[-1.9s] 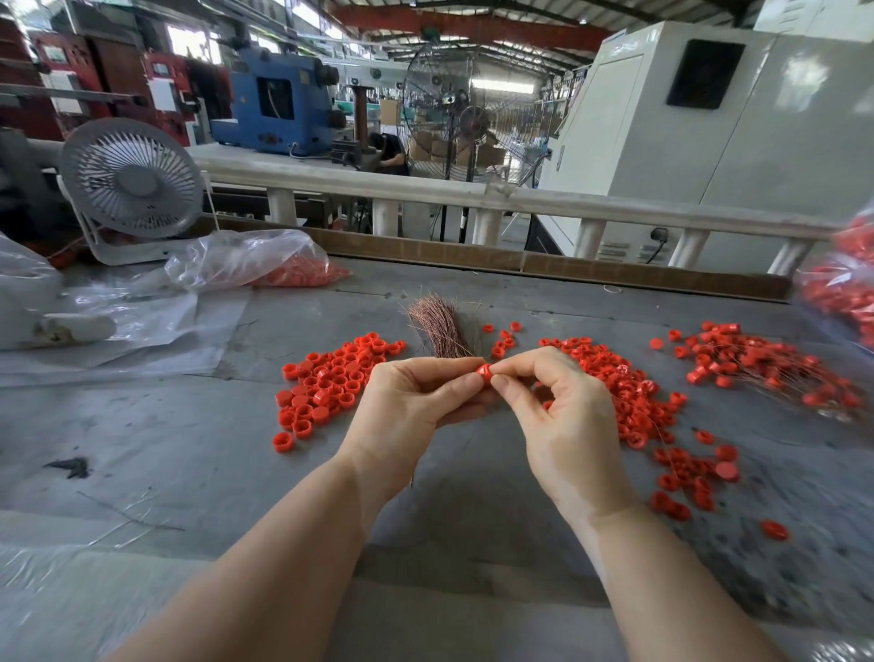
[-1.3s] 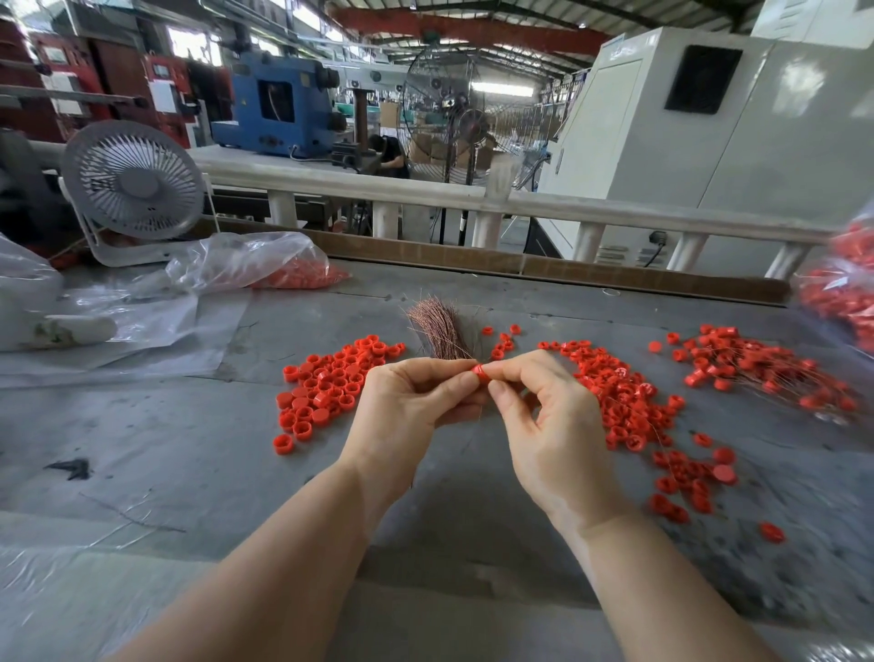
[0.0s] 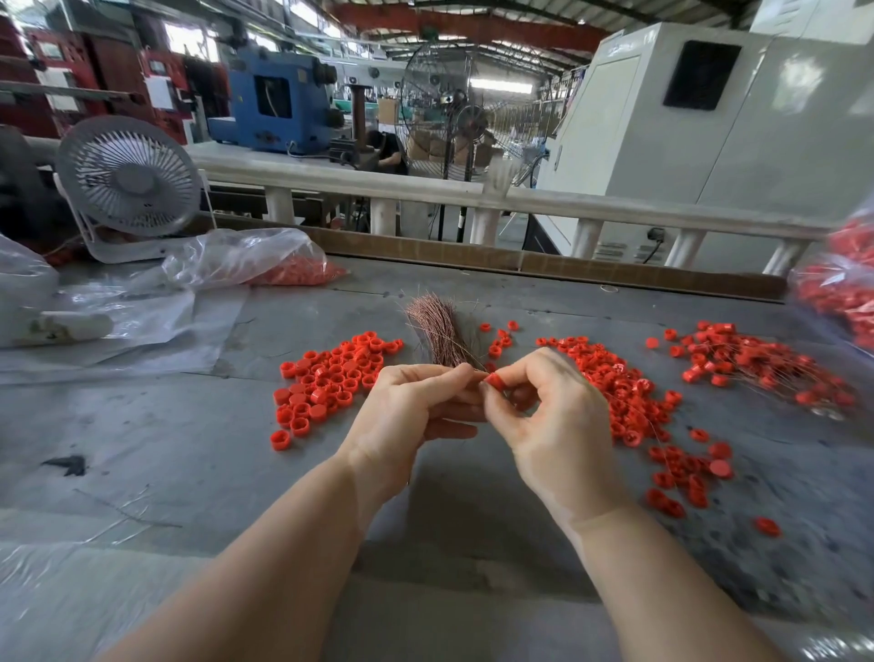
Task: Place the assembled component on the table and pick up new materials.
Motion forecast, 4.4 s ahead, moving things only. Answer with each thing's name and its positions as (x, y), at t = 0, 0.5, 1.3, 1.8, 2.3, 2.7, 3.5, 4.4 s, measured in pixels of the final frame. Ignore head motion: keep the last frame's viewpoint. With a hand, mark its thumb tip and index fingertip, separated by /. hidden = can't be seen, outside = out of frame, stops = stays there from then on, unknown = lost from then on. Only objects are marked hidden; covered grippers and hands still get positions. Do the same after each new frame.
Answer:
red plastic cap with copper wire: (494, 381) (489, 382) (477, 370) (485, 369) (485, 372) (485, 376) stops
left hand: (474, 365)/(502, 384) (487, 374)/(493, 385) (472, 378)/(489, 365) (480, 381)/(499, 363) (483, 387)/(495, 365) (483, 392)/(492, 372) (481, 393)/(493, 372) (481, 393)/(502, 359)
right hand: (488, 381)/(497, 390) (478, 385)/(492, 382) (485, 371)/(492, 380) (501, 362)/(498, 373) (491, 363)/(492, 380) (488, 367)/(488, 388) (488, 367)/(489, 386) (494, 361)/(498, 383)

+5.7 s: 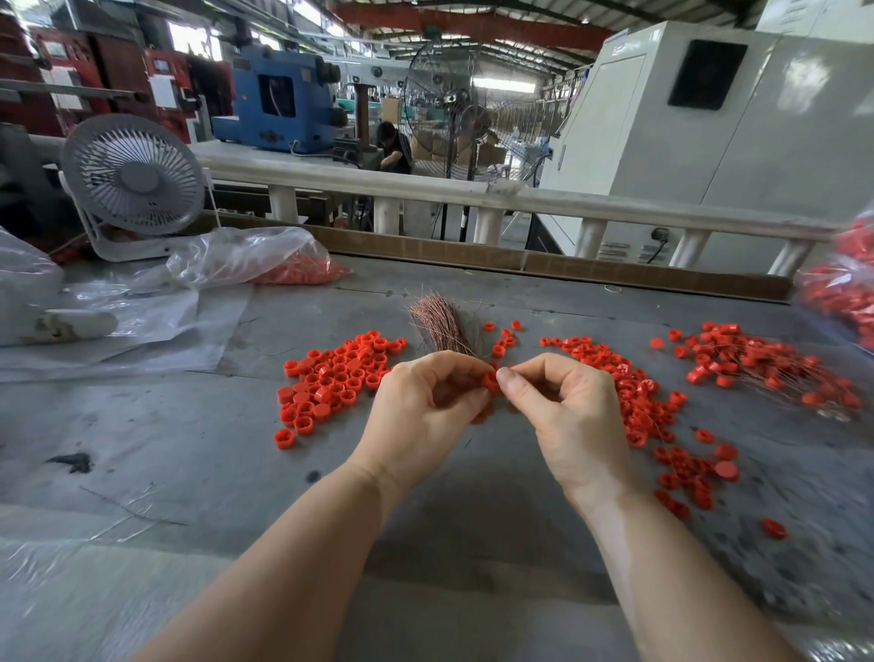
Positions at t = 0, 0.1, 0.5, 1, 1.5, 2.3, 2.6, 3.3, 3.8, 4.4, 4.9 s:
left hand: (478, 393)/(498, 379) (479, 393)/(497, 380) (479, 392)/(496, 381) (490, 383)/(494, 374) (482, 379)/(497, 374) (491, 387)/(503, 368) (484, 381)/(493, 354) (488, 382)/(502, 359) (488, 379)/(493, 369) (477, 388)/(479, 368) (485, 366)/(488, 373)
right hand: (493, 368)/(493, 390) (493, 368)/(493, 390) (491, 371)/(491, 390) (492, 370)/(488, 385) (488, 370)/(481, 386) (502, 359)/(493, 378) (520, 350)/(509, 377) (495, 364)/(494, 380) (501, 365)/(493, 381) (505, 364)/(499, 384) (489, 376)/(486, 379)

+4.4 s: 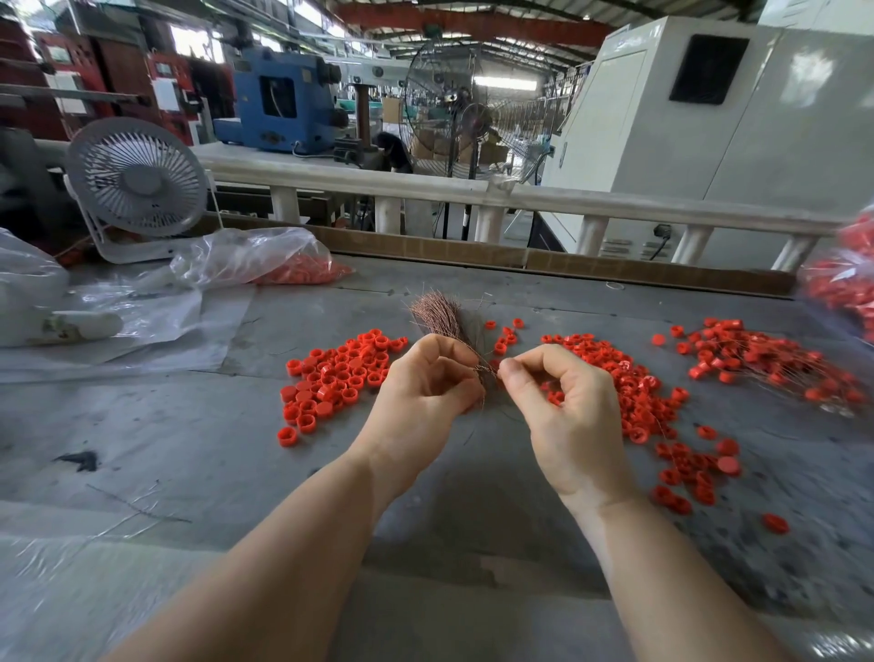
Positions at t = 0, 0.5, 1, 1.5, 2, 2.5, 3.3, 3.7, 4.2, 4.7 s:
red plastic cap with copper wire: (477, 378) (486, 372) (490, 362) (488, 362) (485, 372) stops
left hand: (477, 385)/(479, 365) (485, 363)/(488, 370) (482, 365)/(499, 366) (482, 365)/(499, 367) (477, 376)/(497, 373) (485, 381)/(503, 374) (477, 377)/(499, 371) (482, 381)/(499, 373) stops
right hand: (504, 360)/(499, 380) (489, 373)/(486, 376) (490, 367)/(488, 361) (482, 370)/(482, 360) (483, 381)/(479, 368) stops

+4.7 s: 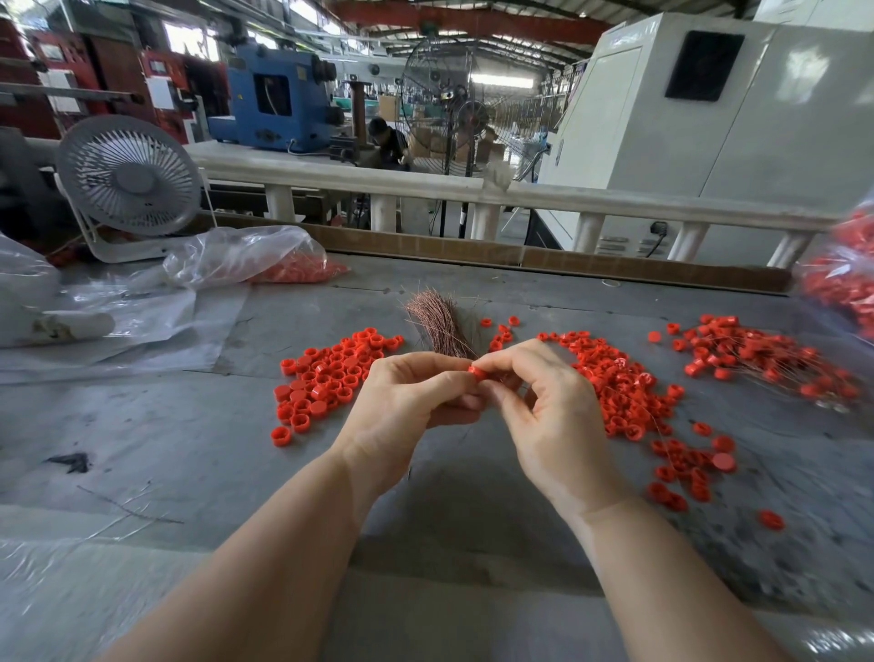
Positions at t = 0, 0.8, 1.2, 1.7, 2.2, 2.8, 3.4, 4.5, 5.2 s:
red plastic cap with copper wire: (478, 371) (482, 367) (482, 374) (500, 366) (498, 378) (490, 380) (474, 357) (473, 360) (481, 372)
left hand: (471, 380)/(491, 377) (478, 378)/(493, 376) (469, 376)/(488, 380) (469, 368)/(495, 384) (468, 366)/(488, 380) (486, 386)/(480, 367) (468, 368)/(478, 345) (471, 370)/(486, 346) (480, 379)/(495, 367)
right hand: (482, 378)/(471, 366) (473, 380)/(468, 350) (475, 374)/(465, 358) (482, 362)/(483, 368) (478, 373)/(486, 385) (477, 385)/(478, 359) (479, 361)/(481, 362) (493, 358)/(489, 364) (505, 353)/(503, 337)

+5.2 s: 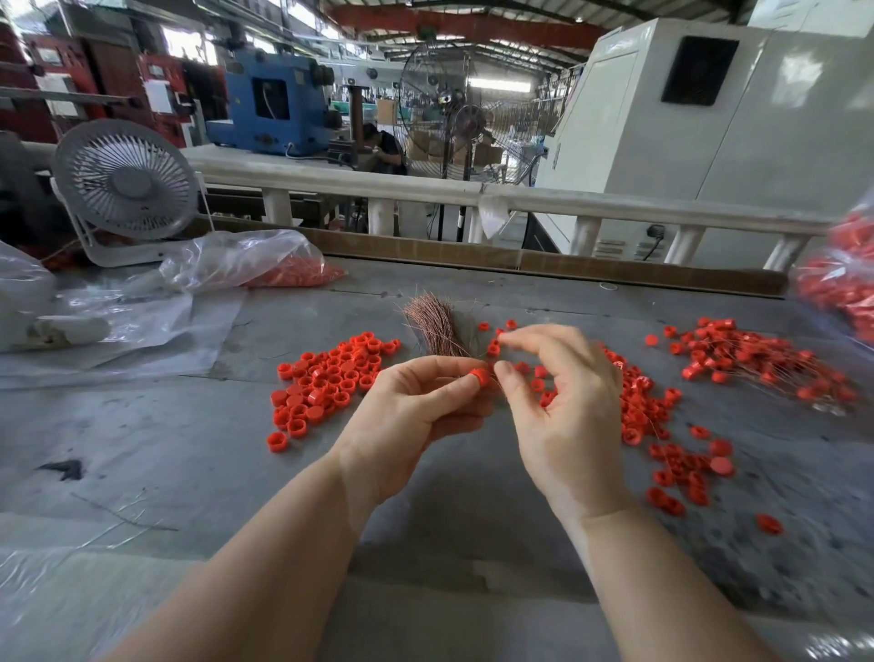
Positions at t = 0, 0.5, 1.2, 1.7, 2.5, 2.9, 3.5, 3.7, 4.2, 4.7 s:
red plastic cap with copper wire: (479, 377) (475, 381) (487, 384) (495, 389) (494, 384) (493, 382) (494, 383) (495, 383) (490, 380) (482, 371)
left hand: (479, 384)/(494, 371) (485, 384)/(484, 367) (493, 398)/(497, 373) (508, 404)/(499, 353) (508, 400)/(502, 375) (508, 397)/(503, 368) (500, 403)/(502, 370) (501, 402)/(503, 372) (491, 397)/(504, 363) (485, 385)/(489, 364)
right hand: (503, 358)/(501, 341) (470, 371)/(466, 381) (483, 360)/(472, 393) (486, 359)/(488, 412) (492, 353)/(468, 390) (495, 348)/(457, 386) (514, 344)/(460, 390) (511, 343)/(463, 389) (491, 350)/(463, 374) (487, 367)/(485, 366)

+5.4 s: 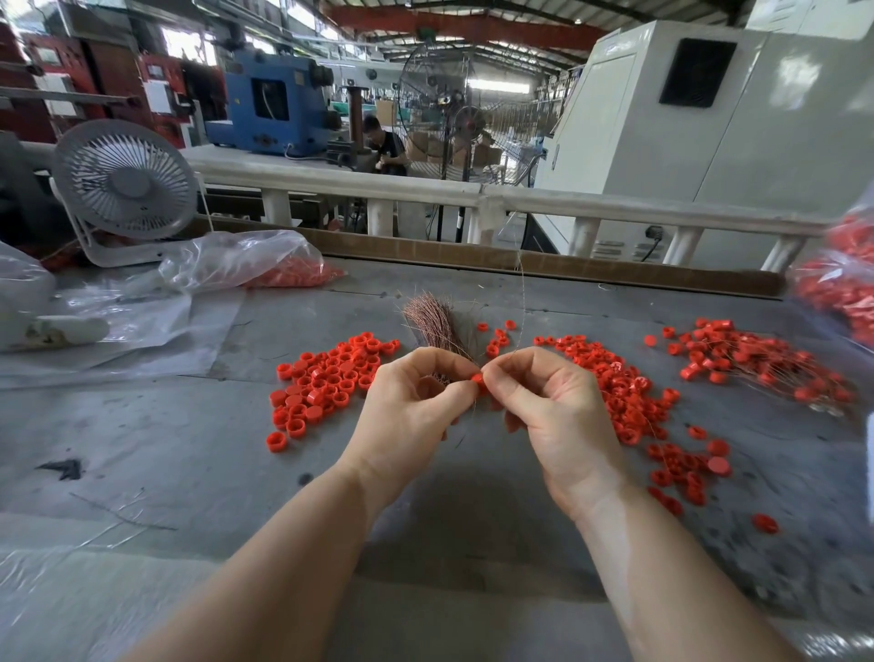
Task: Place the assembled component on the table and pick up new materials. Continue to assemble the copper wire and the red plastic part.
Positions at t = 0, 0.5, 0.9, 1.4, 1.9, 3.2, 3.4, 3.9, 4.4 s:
red plastic cap with copper wire: (478, 379) (483, 382) (492, 385) (661, 362) (692, 374) hidden hidden hidden hidden
thin copper wire strand: hidden hidden hidden hidden hidden (468, 399) (478, 393) (537, 351) (588, 333)
left hand: (471, 384)/(481, 380) (479, 380)/(485, 383) (481, 390)/(485, 387) (469, 385)/(469, 386) (460, 395)/(460, 390) (478, 412)/(474, 414) (487, 398)/(479, 404) (431, 356)/(429, 372) (400, 400)/(419, 380)
right hand: (477, 367)/(476, 372) (479, 363)/(477, 373) (503, 361)/(504, 369) (670, 356)/(682, 353) (694, 372)/(671, 395) (506, 404)/(470, 377) (493, 399)/(470, 389) (547, 351)/(531, 340) (604, 336)/(589, 327)

